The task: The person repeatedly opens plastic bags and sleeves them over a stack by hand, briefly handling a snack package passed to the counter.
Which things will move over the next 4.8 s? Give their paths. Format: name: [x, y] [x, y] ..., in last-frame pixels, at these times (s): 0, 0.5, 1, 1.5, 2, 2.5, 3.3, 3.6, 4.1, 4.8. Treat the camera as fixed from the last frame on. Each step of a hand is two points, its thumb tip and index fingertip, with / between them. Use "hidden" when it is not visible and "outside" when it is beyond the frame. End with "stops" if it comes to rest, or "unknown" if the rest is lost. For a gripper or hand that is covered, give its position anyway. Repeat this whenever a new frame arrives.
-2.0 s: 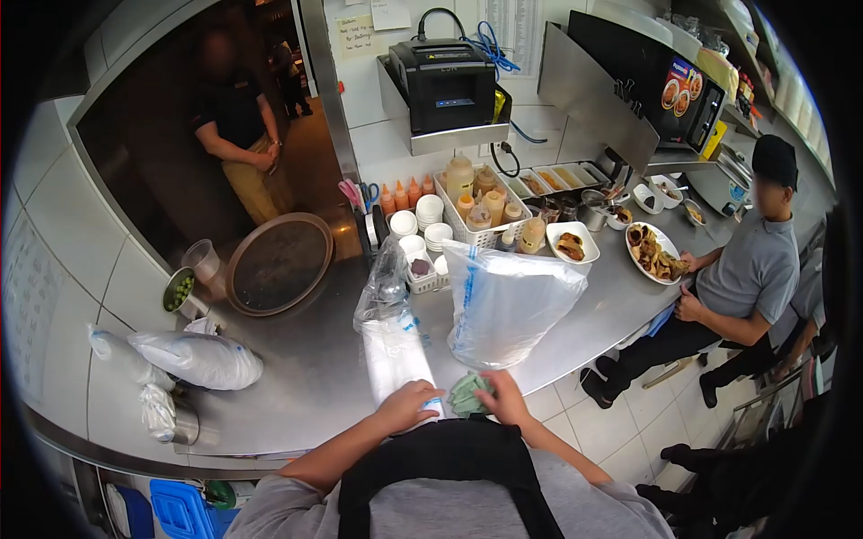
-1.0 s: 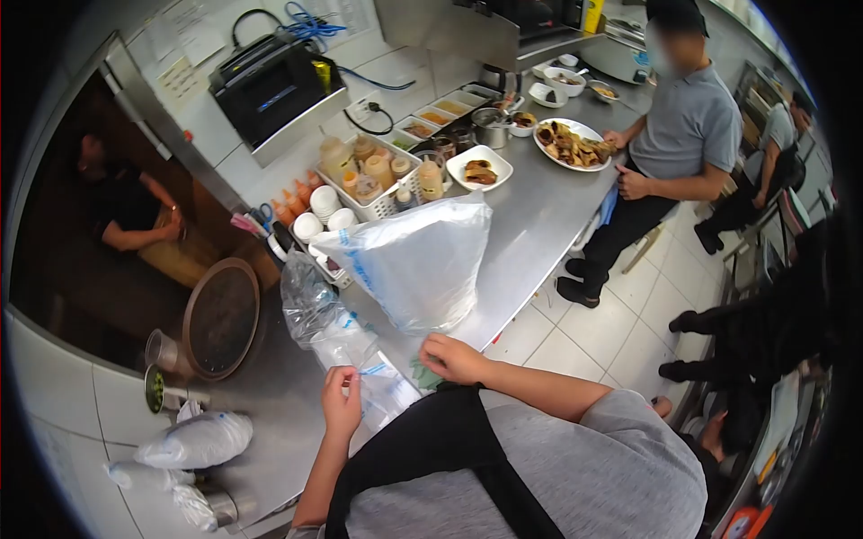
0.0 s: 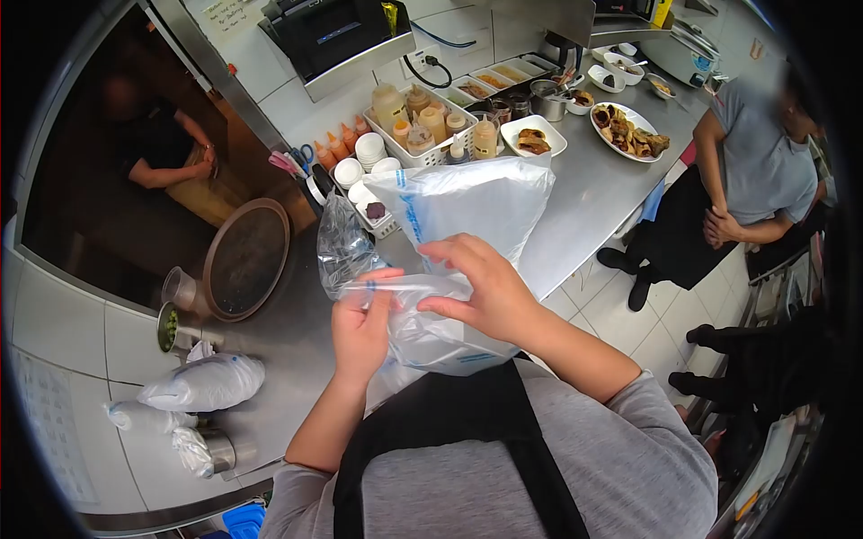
clear plastic bag with blue print: [438, 327] [446, 329] [464, 346] [474, 328] [420, 334] [437, 320] [444, 345] [490, 314] [484, 316] [454, 319]
yellow snack packet: [391, 16] [391, 16] [391, 16] [391, 16] [389, 15] [478, 26] [368, 281] [308, 289] [273, 265] [213, 262]
left hand: [384, 288]/[393, 268] [380, 280]/[382, 272] [437, 299]/[441, 293] [368, 299]/[379, 307] [314, 334]/[326, 333] [366, 297]/[359, 276] [365, 274]/[383, 261] [316, 290]/[319, 276] [284, 268]/[280, 265] [405, 291]/[395, 267]
right hand: [423, 295]/[427, 263] [426, 261]/[433, 261] [440, 262]/[446, 261] [423, 71]/[423, 76] [390, 3]/outside [571, 25]/[566, 21] [467, 328]/[464, 317] [491, 290]/[484, 294] [494, 297]/[487, 288] [478, 308]/[465, 297]

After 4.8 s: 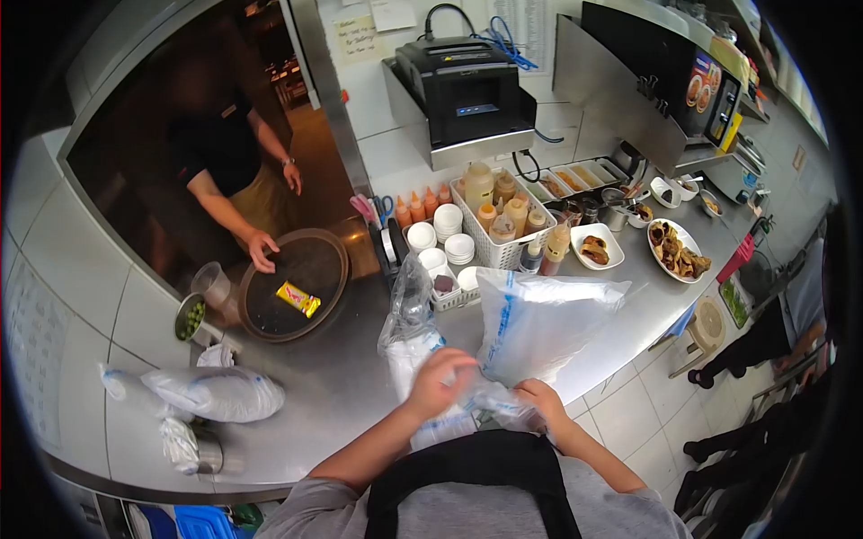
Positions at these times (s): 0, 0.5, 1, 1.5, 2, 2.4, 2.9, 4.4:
clear plastic bag with blue print: [499, 404] [485, 442] [568, 402] [679, 416] [687, 425] [705, 442] [661, 456] [564, 337]
left hand: [471, 374]/[469, 350] [478, 393]/[486, 373] [507, 396]/[509, 349] [521, 378]/[527, 350] [514, 360]/[519, 363] [512, 383]/[513, 396] [478, 354]/[485, 366] [486, 328]/[501, 335]
right hand: [523, 399]/[514, 387] [536, 396]/[541, 386] [522, 385]/[519, 381] [565, 400]/[579, 359] [584, 374]/[579, 388] [572, 409]/[564, 410] [565, 413]/[556, 409] [571, 317]/[564, 312]

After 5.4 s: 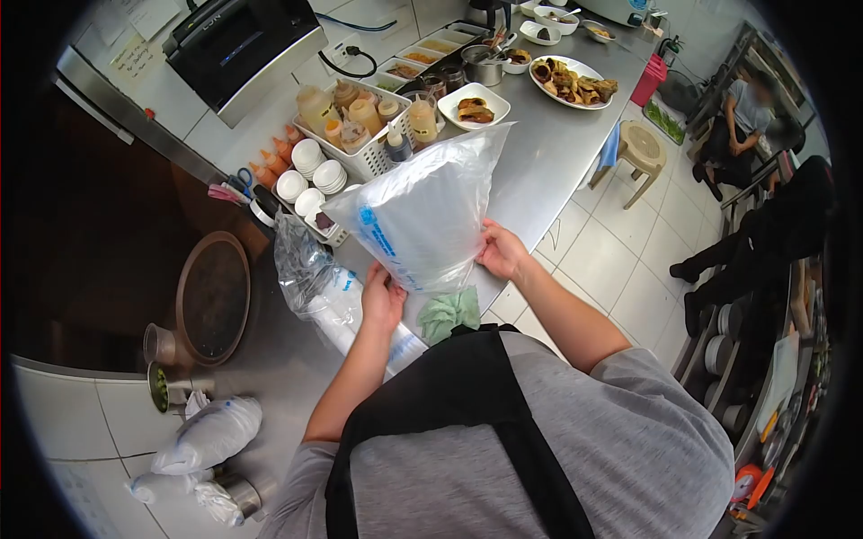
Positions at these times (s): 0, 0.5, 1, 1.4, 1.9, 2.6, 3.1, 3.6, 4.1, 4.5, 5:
clear plastic bag with blue print: [425, 216] [428, 228] [423, 236] [407, 224] stops
clear plastic bag with blue print: hidden hidden hidden hidden [364, 353] [350, 359] [416, 361] [481, 332] [459, 309] [454, 318] [481, 295]
upright stack of nested plastic bags: [427, 226] [427, 226] [426, 232] [408, 232] stops
green cloth: [449, 313] [449, 313] [449, 313] [445, 322] [424, 345] [441, 340] stops
left hand: [394, 263]/[392, 252] [394, 286]/[386, 260] [423, 287]/[395, 257] [436, 339]/[436, 324] [337, 341]/[337, 338] [301, 339]/[306, 337] [327, 310]/[351, 327] [403, 334]/[401, 332] [406, 336]/[424, 315] [351, 298]/[384, 288] [415, 316]/[396, 269]
right hand: [476, 234]/[468, 215] [474, 266]/[463, 240] [461, 267]/[468, 224] [457, 333]/[452, 319] [407, 335]/[393, 310] [323, 328]/[335, 321] [378, 315]/[377, 312] [499, 275]/[477, 216] [485, 241]/[468, 243] [488, 275]/[466, 271] [492, 244]/[477, 225]

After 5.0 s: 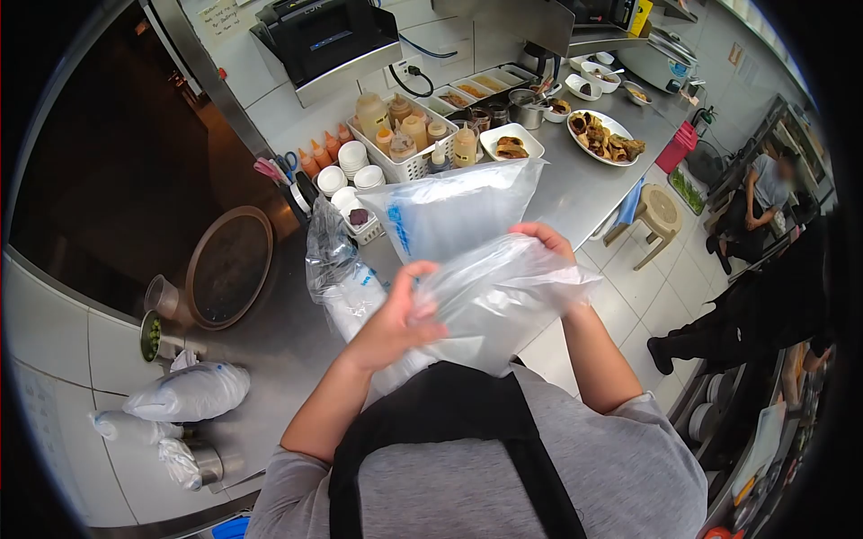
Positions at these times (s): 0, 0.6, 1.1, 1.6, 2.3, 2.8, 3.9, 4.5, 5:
clear plastic bag with blue print: [496, 296] [468, 287] [446, 195] [450, 225] [457, 238] [453, 235] [454, 236] [442, 225] [455, 222]
upright stack of nested plastic bags: [452, 213] [452, 213] [452, 213] [452, 213] [452, 213] [453, 244] [455, 243] [445, 233] [455, 230]
left hand: [437, 301]/[429, 258] [419, 322]/[438, 302] [386, 209]/[401, 174] [406, 253]/[419, 262] [425, 306]/[417, 282] [447, 291]/[409, 251] [397, 196]/[386, 154] [436, 183]/[454, 175] [407, 214]/[410, 201]
right hand: [512, 256]/[502, 238] [510, 268]/[510, 249] [509, 183]/[491, 161] [493, 238]/[481, 228] [486, 263]/[485, 251] [475, 285]/[478, 241] [471, 222]/[463, 241] [472, 179]/[489, 147] [499, 233]/[505, 211]

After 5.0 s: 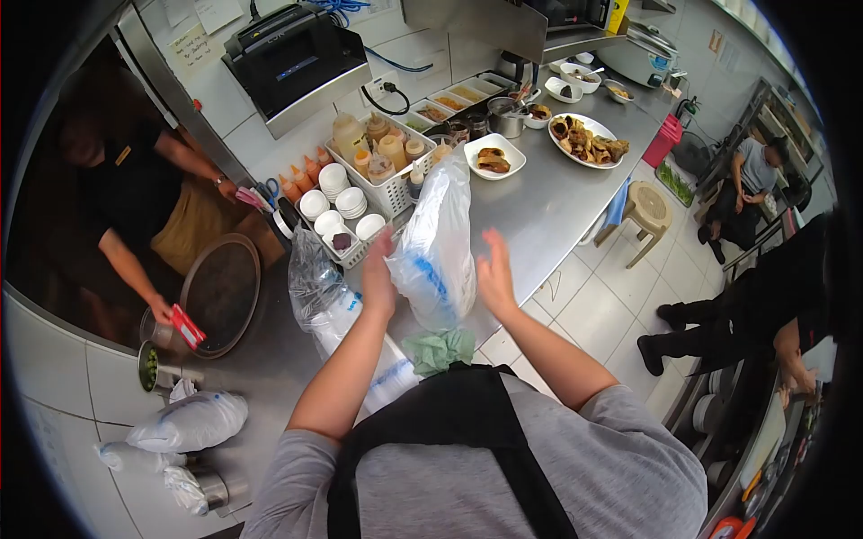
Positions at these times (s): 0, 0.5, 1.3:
red snack packet: [186, 326] [186, 326] [256, 390]
left hand: [386, 241]/[390, 226] [430, 265]/[379, 232] [275, 399]/[270, 373]
right hand: [482, 252]/[487, 229] [426, 212]/[430, 188] [483, 305]/[479, 284]

